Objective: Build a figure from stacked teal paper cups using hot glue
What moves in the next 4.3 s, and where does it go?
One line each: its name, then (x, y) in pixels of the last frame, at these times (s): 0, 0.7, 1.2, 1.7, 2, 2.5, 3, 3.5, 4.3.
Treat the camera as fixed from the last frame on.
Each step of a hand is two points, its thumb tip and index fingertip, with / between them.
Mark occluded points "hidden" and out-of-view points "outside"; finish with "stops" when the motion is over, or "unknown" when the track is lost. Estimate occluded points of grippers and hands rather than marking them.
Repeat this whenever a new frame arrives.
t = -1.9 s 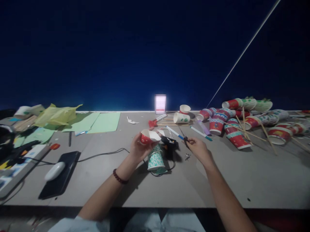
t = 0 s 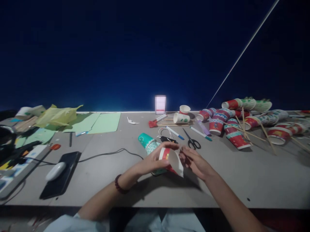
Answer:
cut red paper cup: (171, 160) (136, 126) (134, 123) stops
stack of teal paper cups: (150, 146) (150, 146) (153, 154) (146, 129) (145, 126) (148, 128) (144, 129) stops
white marker with teal cap: (201, 133) (201, 133) (201, 133) (201, 133) (199, 133) (200, 137) (192, 184) (222, 155) (189, 146)
left hand: (167, 157)/(174, 144) (139, 127)/(134, 121) (140, 148)/(153, 136) (139, 137)/(136, 126) (141, 132)/(134, 122) (155, 141)/(150, 130) (174, 183)/(170, 182) (165, 181)/(162, 179) (182, 166)/(179, 161)
right hand: (181, 148)/(181, 150) (185, 154)/(187, 157) (184, 150)/(184, 153) (200, 136)/(198, 136) (202, 136)/(202, 135) (194, 138)/(195, 139) (173, 180)/(175, 181) (209, 146)/(203, 147) (183, 142)/(182, 145)

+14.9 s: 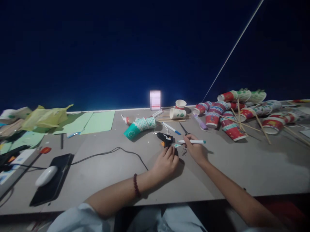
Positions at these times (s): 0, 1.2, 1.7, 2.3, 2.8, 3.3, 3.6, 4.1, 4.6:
stack of teal paper cups: (139, 126) (139, 126) (139, 126) (139, 126) (139, 126) (141, 125) (142, 125) (146, 126) (154, 132)
white marker with teal cap: (192, 142) (187, 151) (184, 148) (100, 144) (116, 136) (111, 143) stops
black hot glue gun: (166, 139) (166, 139) (166, 139) (166, 139) (165, 140) (164, 138) (179, 130) (184, 128) (181, 135)
left hand: (178, 161)/(176, 157) (176, 155)/(174, 153) (173, 150)/(170, 149) (99, 147)/(99, 149) (117, 140)/(113, 139) (139, 127)/(132, 121) (139, 132)/(133, 124) (140, 132)/(133, 120) (143, 134)/(143, 125)
right hand: (184, 136)/(185, 141) (183, 143)/(176, 150) (177, 148)/(178, 155) (170, 143)/(171, 135) (164, 145)/(165, 133) (163, 141)/(166, 130) (176, 130)/(176, 133) (186, 126)/(178, 129) (176, 136)/(172, 138)

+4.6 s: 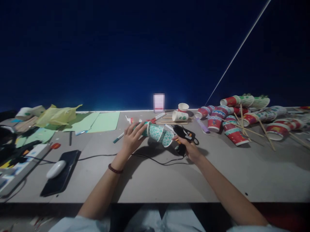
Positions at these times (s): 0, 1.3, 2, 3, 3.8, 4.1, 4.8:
stack of teal paper cups: (156, 133) (147, 132) (151, 134) (150, 133) (151, 133) (149, 133) (147, 132)
black hot glue gun: (183, 137) (176, 141) (172, 147) (172, 147) (172, 146) (173, 147) (173, 144)
left hand: (146, 135)/(146, 125) (142, 127)/(153, 131) (149, 135)/(155, 135) (150, 136)/(156, 136) (150, 135)/(156, 136) (148, 133)/(156, 135) (145, 131)/(153, 132)
right hand: (177, 137)/(174, 139) (170, 144)/(167, 147) (165, 151)/(165, 155) (166, 152)/(168, 158) (166, 152)/(168, 159) (169, 151)/(168, 155) (174, 142)/(176, 139)

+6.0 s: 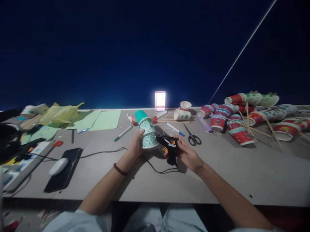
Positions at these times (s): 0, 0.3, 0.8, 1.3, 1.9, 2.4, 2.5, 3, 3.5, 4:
right hand: (178, 140)/(173, 139) (177, 141)/(172, 139) (176, 141)/(171, 139) (178, 141)/(173, 140) (169, 147)/(173, 140) stops

